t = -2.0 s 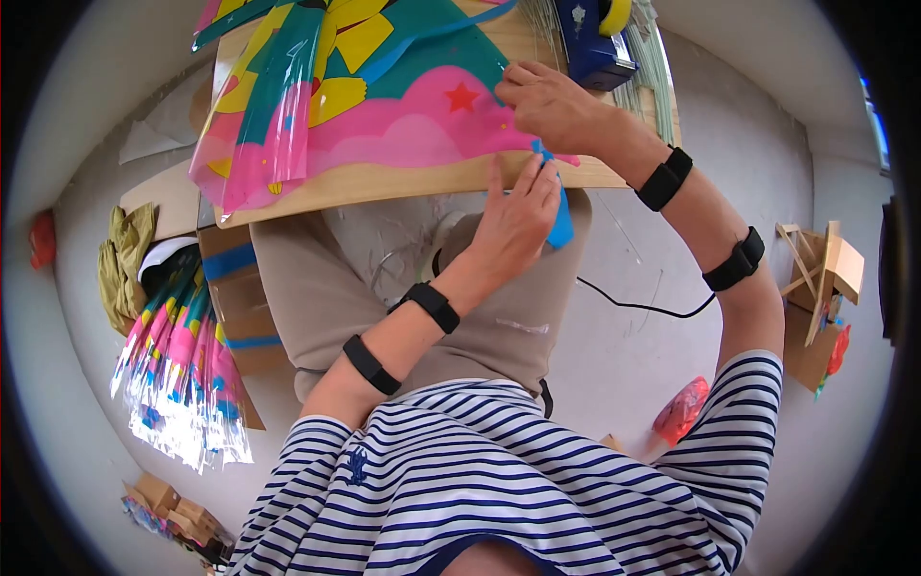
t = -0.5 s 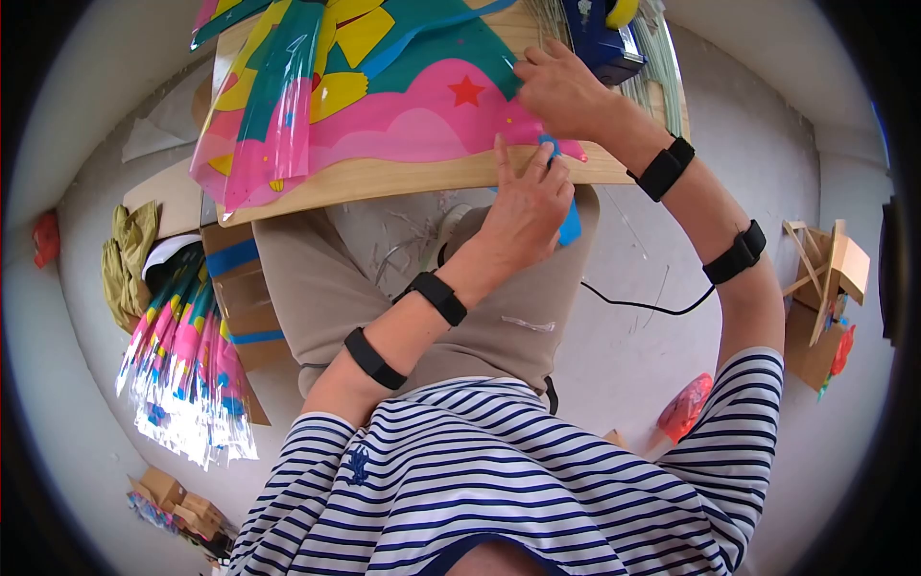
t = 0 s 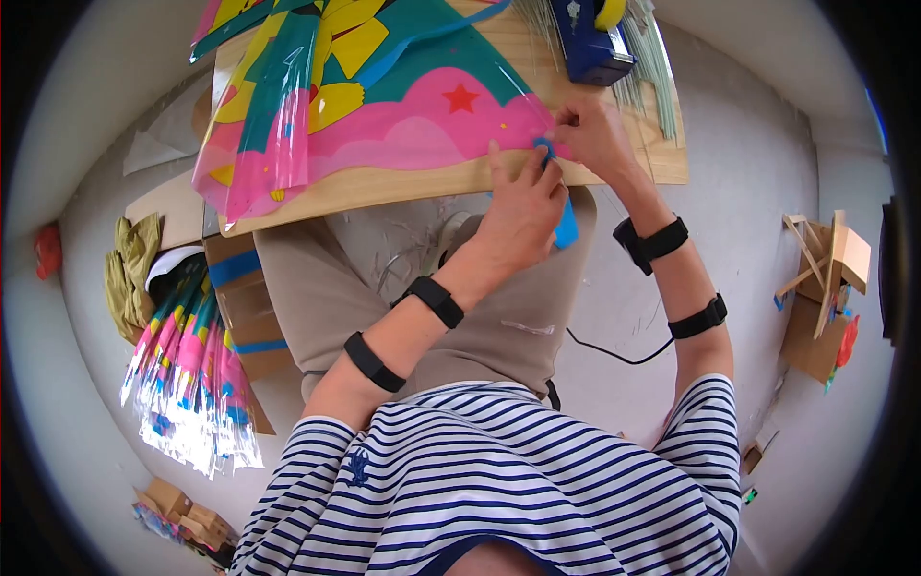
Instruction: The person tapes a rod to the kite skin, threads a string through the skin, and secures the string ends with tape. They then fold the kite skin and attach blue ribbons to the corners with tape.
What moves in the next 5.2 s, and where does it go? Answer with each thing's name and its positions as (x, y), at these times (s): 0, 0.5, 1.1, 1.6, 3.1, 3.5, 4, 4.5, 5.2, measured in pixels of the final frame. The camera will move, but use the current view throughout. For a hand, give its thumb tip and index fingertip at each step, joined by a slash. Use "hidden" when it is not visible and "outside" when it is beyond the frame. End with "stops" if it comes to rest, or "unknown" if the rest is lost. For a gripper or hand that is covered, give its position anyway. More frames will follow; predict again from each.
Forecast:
colorful cartoon kite skin: (360, 86) (357, 85) (363, 79) (406, 92) (418, 83) (411, 71) (397, 34) (408, 40) (408, 40)
blue ribbon: (566, 220) (564, 221) (568, 199) (564, 193) (563, 171) stops
blue ribbon: (414, 39) (414, 39) (414, 39) (414, 39) (235, 275) (272, 203) (290, 114) (297, 233) (360, 284)
left hand: (544, 224)/(556, 185) (543, 221)/(555, 182) (526, 242)/(545, 189) (367, 237)/(343, 182) (237, 271)/(231, 257) (273, 201)/(265, 192) (277, 122)/(269, 120) (283, 231)/(299, 240) (385, 332)/(396, 333)
right hand: (550, 131)/(562, 129) (538, 127)/(556, 129) (553, 130)/(565, 124) (605, 107)/(604, 94) (494, 37)/(508, 2) (506, 3)/outside (404, 51)/(390, 31) (324, 211)/(311, 183) (345, 256)/(342, 268)

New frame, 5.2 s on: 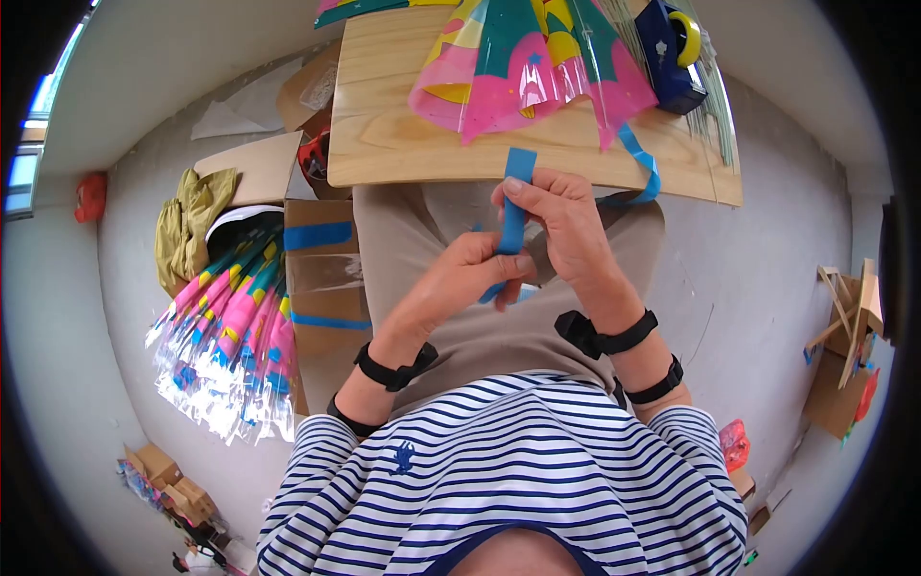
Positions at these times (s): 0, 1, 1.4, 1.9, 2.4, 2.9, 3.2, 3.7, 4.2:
blue ribbon: (514, 216) (489, 171) (494, 140) (494, 141) (485, 168) (482, 173) (482, 168) (493, 130) (487, 130)
left hand: (526, 265)/(529, 273) (461, 145)/(463, 124) (507, 165)/(498, 140) (507, 167)/(491, 138) (478, 149)/(486, 148) (497, 144)/(492, 123) (488, 151)/(483, 121) (503, 170)/(493, 133) (505, 174)/(486, 134)
right hand: (510, 186)/(500, 199) (477, 172)/(476, 183) (483, 173)/(476, 177) (478, 178)/(481, 187) (472, 182)/(477, 191) (478, 188)/(476, 198) (473, 188)/(474, 202) (479, 202)/(481, 210) (482, 206)/(482, 210)

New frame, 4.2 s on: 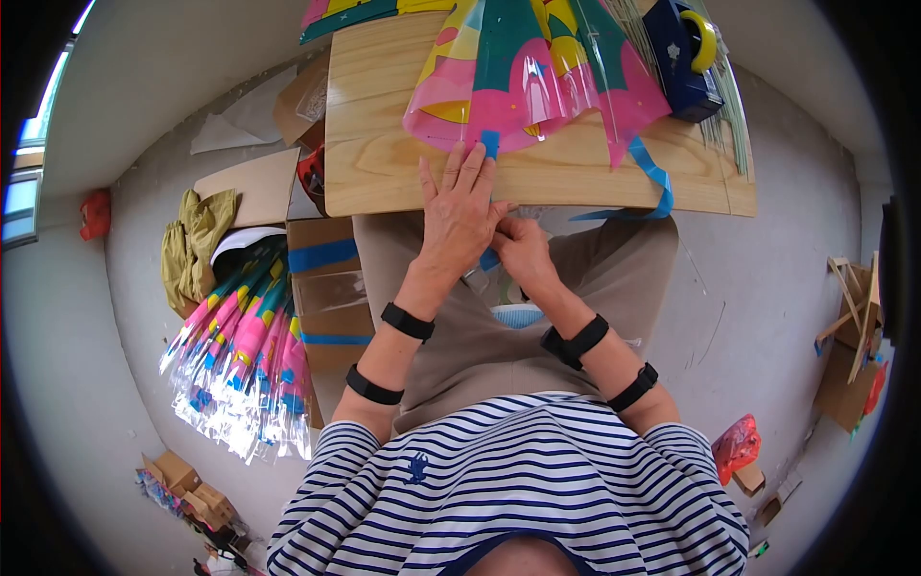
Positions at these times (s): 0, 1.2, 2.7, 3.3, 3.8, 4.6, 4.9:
right hand: (487, 233)/(487, 236) (486, 237)/(488, 242) (727, 88)/(726, 93) (724, 91)/(721, 99) (724, 127)/(706, 127) (717, 118)/(709, 115) (711, 118)/(708, 117)

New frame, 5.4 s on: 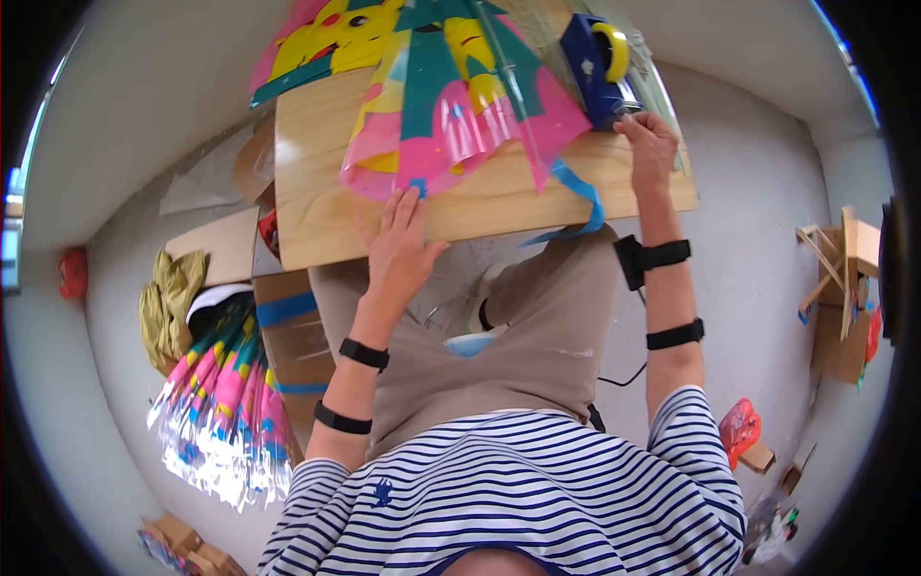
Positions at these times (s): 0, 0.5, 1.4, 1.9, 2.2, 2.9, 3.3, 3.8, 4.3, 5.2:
piece of clear tape: (625, 115) (412, 155) (408, 170) (409, 171) (410, 170) (415, 169) (416, 170) (419, 167) hidden hidden
right hand: (620, 118)/(623, 120) (430, 161)/(430, 160) (419, 167)/(420, 167) (418, 167)/(420, 167) (418, 166)/(420, 166) (417, 145)/(411, 138) (420, 172)/(420, 159) (419, 152)/(423, 144) (486, 166)/(495, 164) (439, 204)/(431, 183)

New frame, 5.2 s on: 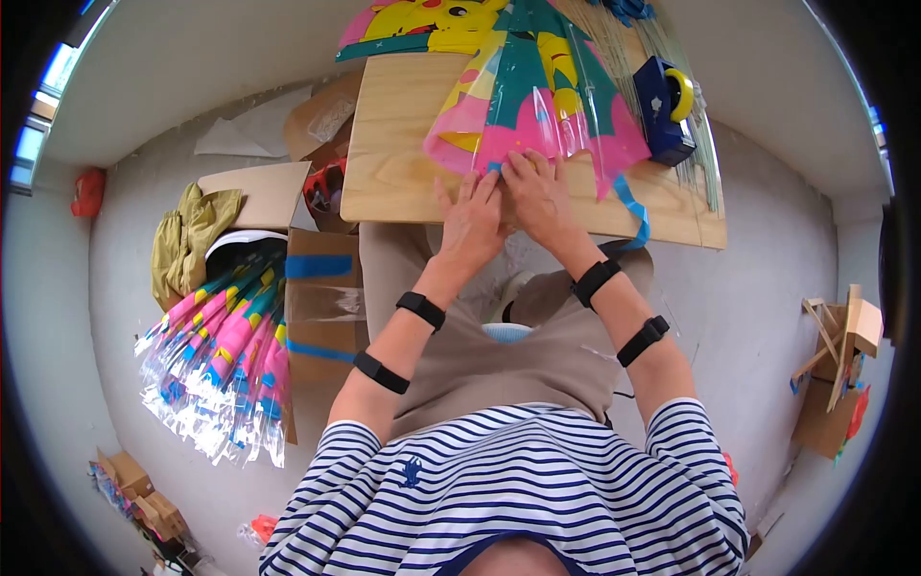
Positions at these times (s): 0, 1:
blue ribbon: (494, 170) (491, 201)
left hand: (504, 227)/(498, 183) (485, 185)/(449, 138)
right hand: (514, 189)/(511, 169) (513, 90)/(515, 98)

